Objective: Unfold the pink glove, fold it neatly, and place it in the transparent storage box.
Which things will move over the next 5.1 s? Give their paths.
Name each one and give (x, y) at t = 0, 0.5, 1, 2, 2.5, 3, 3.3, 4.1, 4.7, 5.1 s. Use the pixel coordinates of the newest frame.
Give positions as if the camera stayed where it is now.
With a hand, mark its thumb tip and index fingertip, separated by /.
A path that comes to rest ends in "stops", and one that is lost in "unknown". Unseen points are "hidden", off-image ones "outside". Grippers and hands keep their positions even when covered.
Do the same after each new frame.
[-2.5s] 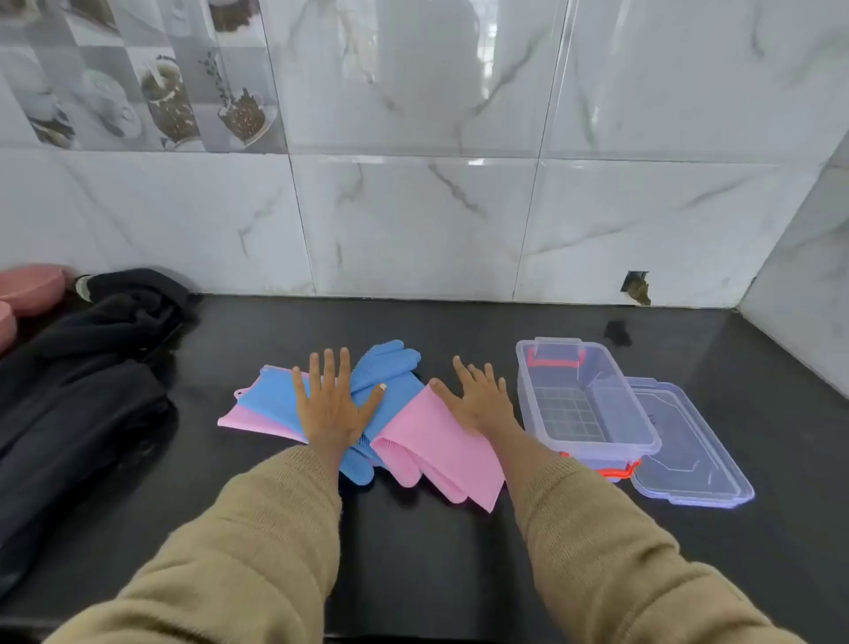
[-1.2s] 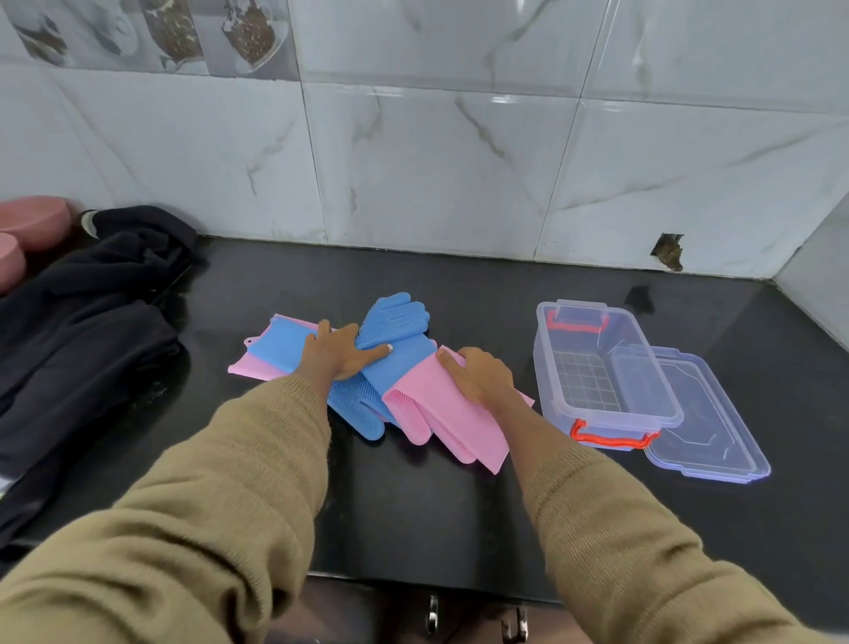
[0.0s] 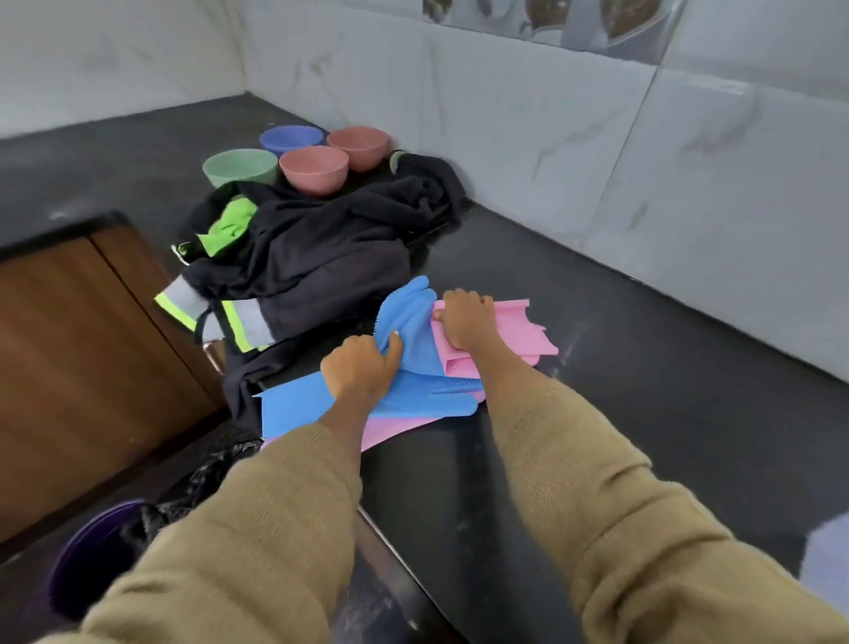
pink silicone glove: (497, 335) (554, 385) (660, 520) (695, 569) (695, 534) (651, 532) (649, 514) (633, 484) (642, 530) (642, 530)
pink silicone glove: (385, 428) (337, 439) stops
blue silicone glove: (358, 398) (355, 395) (355, 395) (355, 395) (355, 395) (355, 395) (355, 395) (355, 395) (355, 395) (340, 394)
blue silicone glove: (411, 329) (411, 328) (433, 334) stops
left hand: (391, 333)/(370, 366) (494, 327)/(485, 337) (627, 393)/(588, 404) (760, 425)/(724, 431) (698, 425)/(716, 441) (620, 440)/(637, 423) (593, 396)/(588, 393) (573, 369)/(567, 365) (505, 351)/(499, 346) (448, 433)/(468, 379)
right hand: (438, 306)/(448, 302) (554, 324)/(573, 326) (674, 492)/(663, 456) (661, 461)/(654, 402) (744, 456)/(686, 504) (680, 469)/(698, 425) (693, 445)/(701, 461) (685, 422)/(697, 433) (524, 379)/(532, 377) (494, 369)/(488, 378)

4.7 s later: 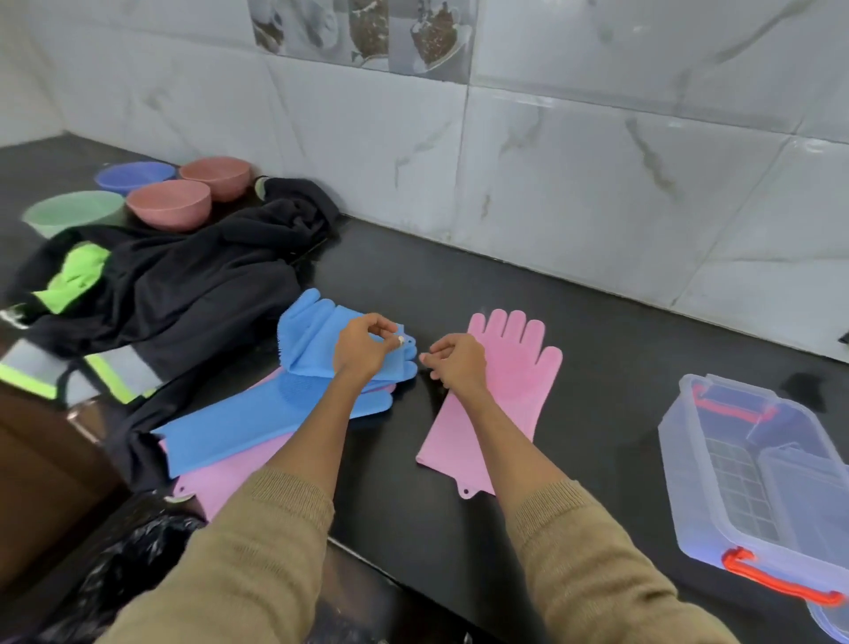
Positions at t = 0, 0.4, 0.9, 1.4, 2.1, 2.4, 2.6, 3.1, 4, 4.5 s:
pink silicone glove: (252, 461) (252, 461) (322, 409) (340, 411) (386, 412) (450, 413) (484, 409) (559, 383) (621, 415) (602, 430)
blue silicone glove: (265, 412) (249, 416) (262, 403) (261, 409) (338, 375) (401, 389) stops
blue silicone glove: (322, 339) (322, 339) (327, 330) (327, 329) (300, 340) (326, 339) stops
left hand: (402, 337)/(396, 334) (366, 423)/(375, 372) (330, 340)/(338, 330) (368, 381)/(364, 341) (330, 325)/(324, 298) (490, 328)/(479, 324) (535, 365)/(525, 325) (569, 315)/(576, 317) (580, 375)/(607, 369) (575, 379)/(573, 362)
right hand: (424, 359)/(430, 355) (396, 356)/(394, 367) (396, 375)/(386, 375) (366, 395)/(373, 362) (440, 350)/(428, 331) (497, 337)/(486, 323) (537, 326)/(539, 292) (617, 295)/(634, 272) (631, 375)/(626, 370) (631, 406)/(648, 402)

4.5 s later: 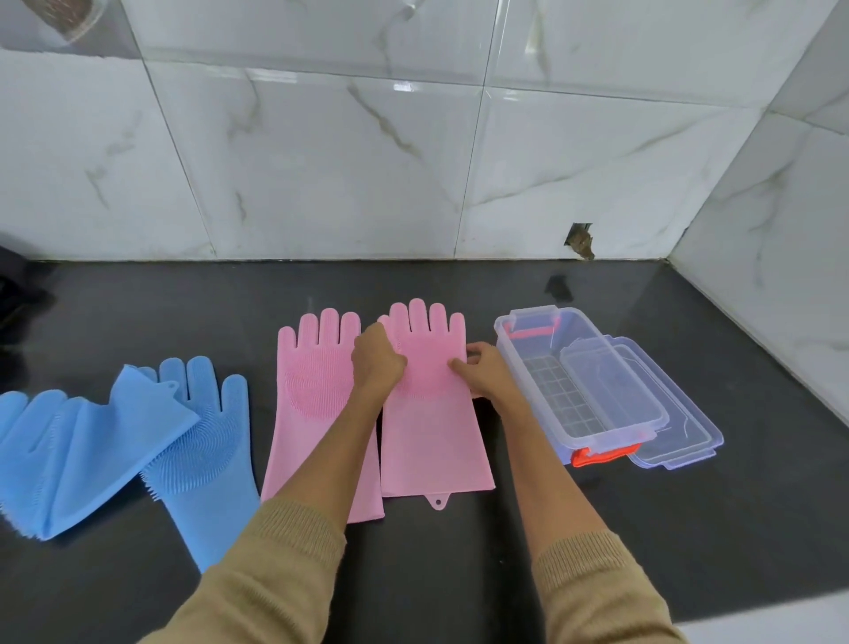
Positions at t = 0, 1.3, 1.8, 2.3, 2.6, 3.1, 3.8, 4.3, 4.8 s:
pink silicone glove: (316, 405) (316, 405) (316, 405) (316, 405) (316, 405) (316, 405) (316, 405) (316, 405) (325, 435)
pink silicone glove: (431, 402) (466, 460) (434, 508) stops
blue silicone glove: (210, 465) (210, 465) (210, 465) (210, 465) (210, 490) (217, 464) (185, 446) (98, 468) (77, 487)
left hand: (396, 359)/(389, 344) (386, 377)/(390, 375) (322, 354)/(324, 353) (180, 406)/(184, 407) (161, 415)/(166, 419) (151, 363)/(172, 386) (156, 362)/(171, 357) (43, 457)/outside (288, 391)/(279, 396)
right hand: (450, 363)/(462, 351) (477, 375)/(484, 369) (408, 370)/(400, 360) (256, 392)/(259, 405) (222, 423)/(244, 421) (189, 361)/(165, 379) (228, 323)/(195, 328) (319, 369)/(317, 357) (382, 379)/(383, 381)

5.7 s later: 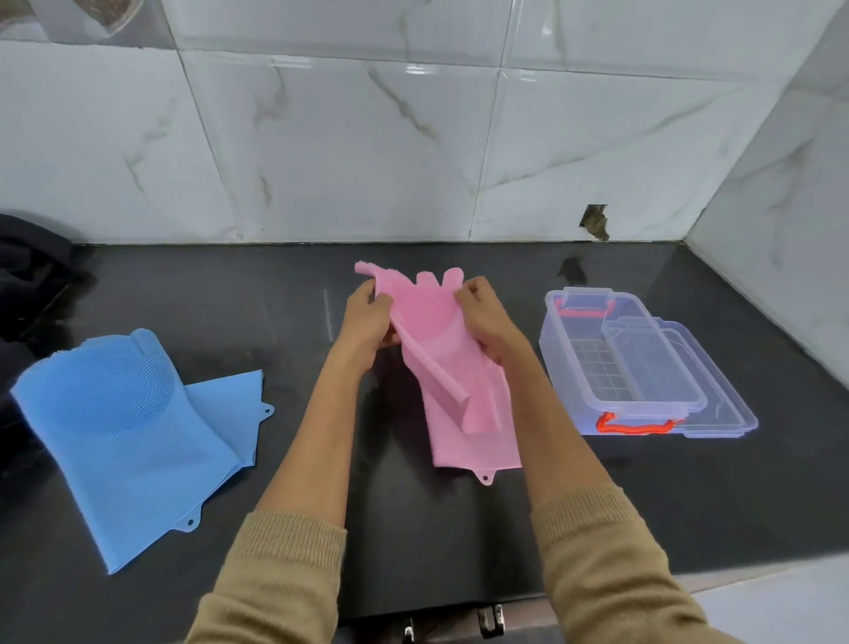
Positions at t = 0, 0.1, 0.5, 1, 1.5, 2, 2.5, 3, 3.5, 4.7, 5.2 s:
pink silicone glove: (442, 339) (462, 336) (477, 374) (468, 382) (471, 384) (468, 390) (389, 399) (397, 393) (396, 391) (404, 415) (406, 412)
pink silicone glove: (464, 441) (464, 441) (464, 441) (464, 441) (497, 399) (498, 414) (397, 419) (400, 410) (397, 405) (414, 456) (432, 487)
left hand: (384, 302)/(396, 283) (403, 295)/(417, 276) (426, 341)/(423, 331) (412, 345)/(409, 348) (418, 347)/(410, 356) (417, 349)/(413, 364) (338, 349)/(337, 362) (350, 364)/(339, 366) (353, 374)/(337, 377) (314, 434)/(342, 406) (414, 310)/(413, 331)
right hand: (459, 292)/(458, 299) (477, 287)/(480, 295) (497, 328)/(496, 334) (498, 333)/(500, 345) (502, 340)/(502, 345) (494, 347)/(502, 357) (423, 349)/(422, 367) (435, 344)/(437, 359) (429, 345)/(438, 352) (449, 381)/(436, 379) (456, 392)/(426, 378)

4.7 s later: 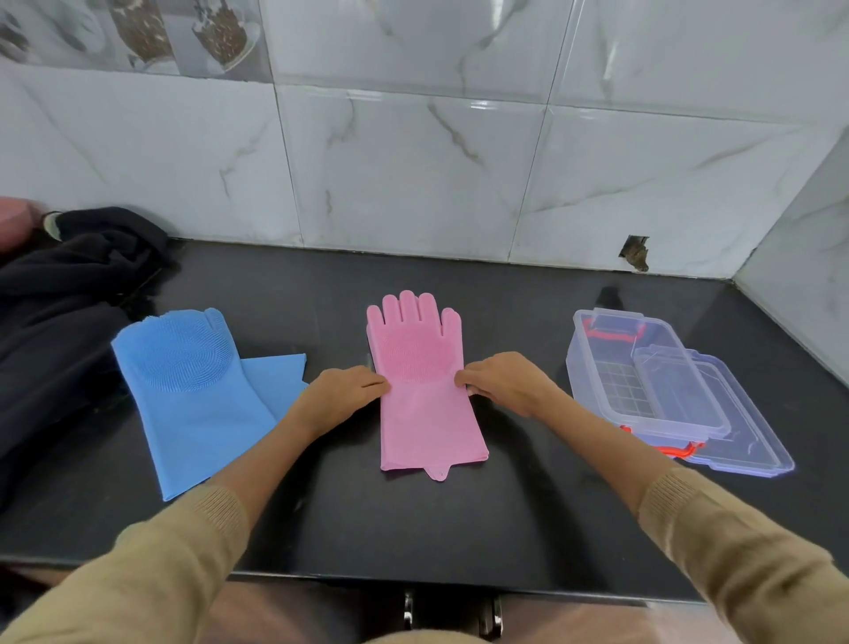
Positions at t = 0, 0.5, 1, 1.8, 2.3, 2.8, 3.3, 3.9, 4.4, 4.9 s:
pink silicone glove: (422, 385) (423, 383) (418, 381) (414, 327) (412, 327) (413, 331) (411, 332) (416, 349) (423, 370) (432, 358)
pink silicone glove: (422, 392) (423, 390) (424, 389) (414, 331) (412, 331) (413, 334) (411, 335) (416, 353) (423, 374) (432, 362)
left hand: (344, 417)/(371, 394) (445, 311)/(442, 331) (422, 308)/(423, 325) (373, 341)/(370, 357) (373, 345)/(368, 318) (375, 340)/(366, 316) (393, 320)/(373, 347) (389, 333)/(376, 347) (381, 352)/(383, 366) (386, 342)/(396, 347)
right hand: (472, 384)/(460, 381) (479, 397)/(451, 380) (471, 382)/(456, 381) (460, 331)/(461, 344) (459, 333)/(443, 316) (453, 330)/(459, 331) (432, 327)/(449, 334) (438, 341)/(446, 341) (463, 348)/(461, 352) (471, 334)/(468, 332)

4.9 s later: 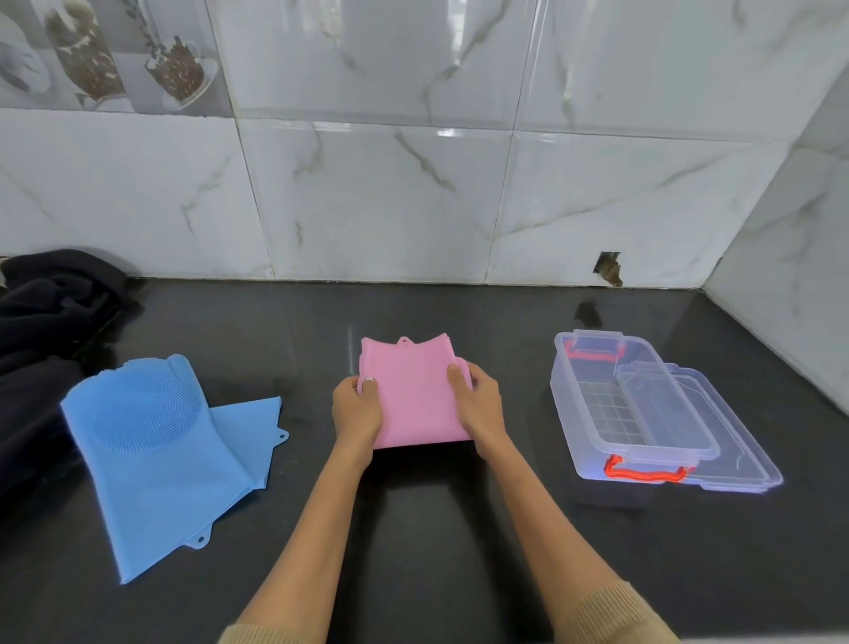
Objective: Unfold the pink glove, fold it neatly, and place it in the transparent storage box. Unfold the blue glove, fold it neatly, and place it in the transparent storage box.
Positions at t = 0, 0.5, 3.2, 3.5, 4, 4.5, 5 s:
pink silicone glove: (414, 393) (531, 358) (546, 409) (572, 403) (580, 395) stops
pink silicone glove: (414, 397) (530, 362) (546, 413) (573, 407) (580, 398) stops
blue silicone glove: (153, 458) (153, 458) (153, 458) (153, 458) (153, 458) (138, 457) (227, 467)
transparent storage box with red handles: (630, 405) (630, 405) (563, 402) (582, 393) stops
left hand: (365, 381)/(376, 385) (482, 345)/(490, 350) (538, 380)/(531, 348) (496, 377)/(488, 345) (403, 367)/(392, 344) (201, 429)/(175, 407) (259, 415)/(256, 420)
right hand: (453, 366)/(449, 362) (582, 331)/(582, 329) (604, 355)/(580, 355) (595, 380)/(585, 356) (441, 342)/(441, 332) (270, 406)/(255, 412) (242, 399)/(252, 418)

